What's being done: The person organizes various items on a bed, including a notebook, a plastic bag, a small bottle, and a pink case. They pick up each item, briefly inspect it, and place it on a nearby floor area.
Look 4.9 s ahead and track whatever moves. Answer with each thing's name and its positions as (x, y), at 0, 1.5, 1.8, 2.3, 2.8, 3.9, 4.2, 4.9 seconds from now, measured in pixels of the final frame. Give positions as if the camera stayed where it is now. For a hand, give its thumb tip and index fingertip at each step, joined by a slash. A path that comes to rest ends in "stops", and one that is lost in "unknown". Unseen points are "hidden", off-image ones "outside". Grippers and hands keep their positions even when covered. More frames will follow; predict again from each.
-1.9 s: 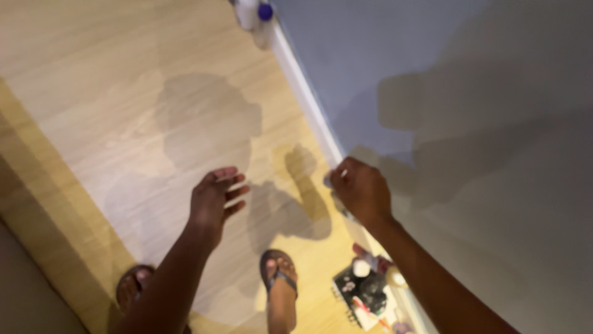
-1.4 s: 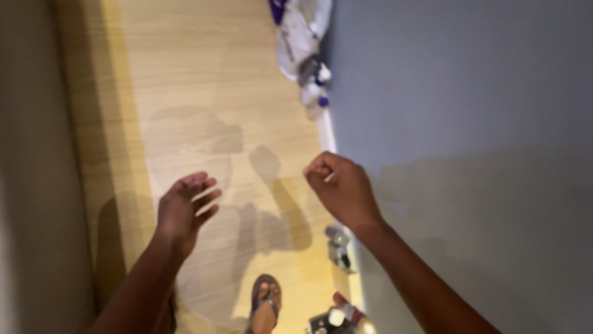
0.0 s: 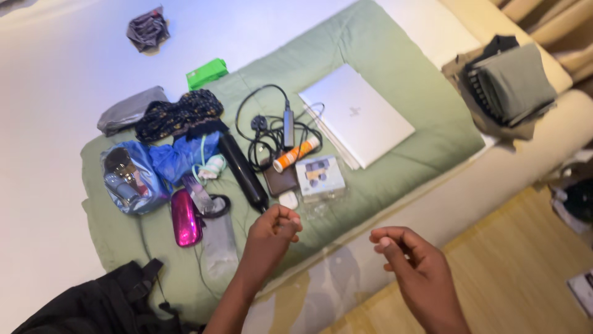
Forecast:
earbuds box in clear plastic wrap: (320, 177) (308, 179) (322, 173) (397, 91) hidden hidden hidden hidden
left hand: (296, 224)/(297, 222) (315, 200)/(303, 194) (323, 192)/(300, 192) (415, 97)/(335, 101) unknown
right hand: (386, 243)/(376, 236) (317, 172)/(324, 174) (333, 174)/(335, 173) (469, 129)/(425, 132) unknown

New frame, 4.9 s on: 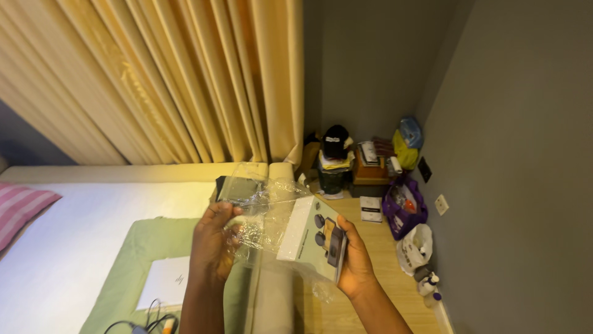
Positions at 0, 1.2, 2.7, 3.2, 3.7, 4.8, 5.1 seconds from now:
earbuds box in clear plastic wrap: (313, 237) (441, 181) (433, 105) (439, 119) (407, 164) (403, 187) (407, 175)
left hand: (228, 204)/(229, 204) (424, 147)/(424, 166) (433, 102)/(427, 98) (437, 112)/(428, 118) (398, 137)/(391, 140) (395, 158)/(396, 160) (386, 140)/(386, 143)
right hand: (341, 216)/(322, 221) (472, 169)/(450, 171) (468, 113)/(451, 119) (449, 119)/(441, 123) (412, 164)/(408, 168) (409, 188)/(405, 188) (409, 160)/(404, 164)

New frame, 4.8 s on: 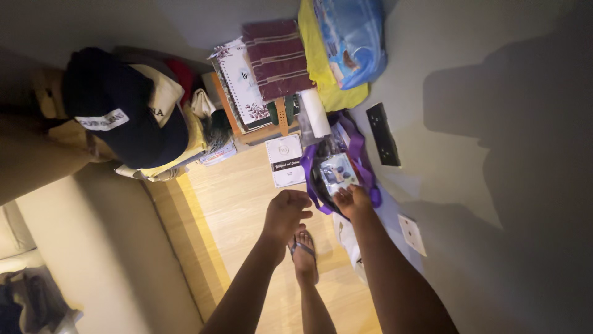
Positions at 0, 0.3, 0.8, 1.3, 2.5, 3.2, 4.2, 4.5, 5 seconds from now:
left hand: (301, 202)/(308, 197) (252, 211)/(258, 205) unknown

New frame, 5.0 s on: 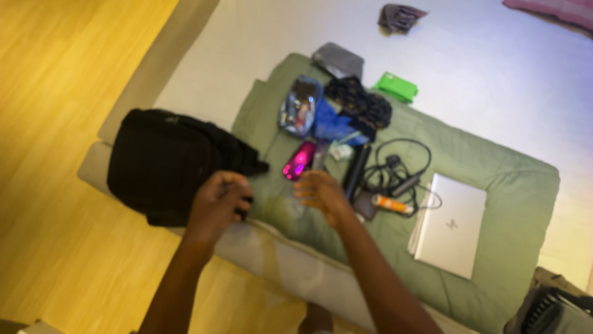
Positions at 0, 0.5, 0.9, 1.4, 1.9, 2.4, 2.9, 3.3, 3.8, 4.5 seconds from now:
shiny pink glasses case: (299, 161) (299, 161) (287, 140) (226, 173) (158, 251) outside outside outside outside (136, 314)
black-framed eyeglasses: hidden hidden hidden hidden (140, 249) outside outside outside outside outside
left hand: (242, 187)/(242, 187) (240, 182)/(243, 183) (236, 183)/(239, 186) (208, 166)/(231, 171) (114, 249)/(166, 230) outside outside outside (11, 332)/(101, 307) (78, 280)/(146, 288)
right hand: (310, 176)/(304, 179) (287, 160)/(281, 163) (289, 137)/(282, 144) (241, 203)/(225, 206) (161, 301)/(167, 303) outside outside outside outside outside

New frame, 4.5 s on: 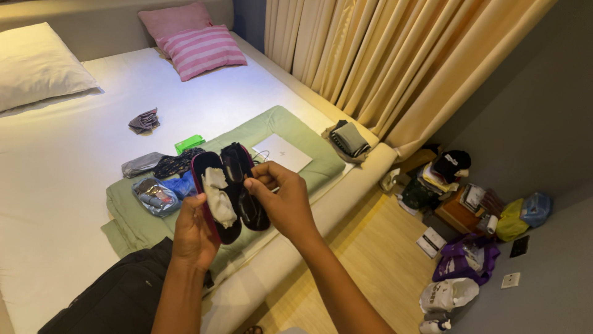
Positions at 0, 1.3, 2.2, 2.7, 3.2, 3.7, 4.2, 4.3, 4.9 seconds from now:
shiny pink glasses case: (227, 192) (236, 175) (272, 177) (311, 182) (409, 179) (528, 190) (589, 168) outside outside
black-framed eyeglasses: (243, 187) (233, 184) (262, 186) (292, 193) hidden hidden hidden hidden hidden
left hand: (201, 192)/(220, 184) (219, 186)/(235, 179) (247, 178)/(260, 176) (279, 182)/(287, 184) (378, 185)/(376, 185) (484, 191)/(475, 187) (541, 171)/(544, 172) (555, 165)/(559, 170) outside
right hand: (245, 180)/(248, 178) (234, 185)/(241, 170) (296, 165)/(285, 154) (327, 170)/(312, 158) (392, 193)/(391, 170) (505, 204)/(484, 201) (555, 195)/(541, 194) (567, 190)/(556, 189) outside

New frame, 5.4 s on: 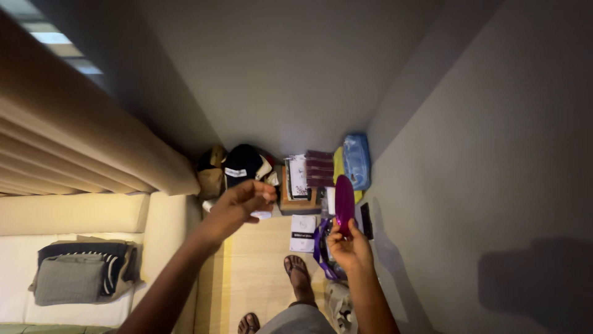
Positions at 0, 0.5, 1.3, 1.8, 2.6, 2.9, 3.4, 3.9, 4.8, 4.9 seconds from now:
shiny pink glasses case: (345, 204) (321, 171) (294, 163) (292, 150) (289, 129) (289, 129) (290, 146) (291, 157) stops
left hand: (266, 197)/(274, 193) (284, 172)/(288, 174) (283, 171)/(286, 173) (278, 176)/(281, 179) (261, 157)/(265, 157) (259, 157)/(260, 150) (264, 166)/(263, 159) (249, 167)/(248, 158) outside outside
right hand: (352, 221)/(342, 219) (329, 190)/(329, 194) (299, 185)/(299, 189) (296, 176)/(296, 176) (303, 166)/(298, 168) (282, 155)/(281, 156) (287, 170)/(283, 163) (284, 161)/(285, 150) (64, 266)/(83, 278) outside

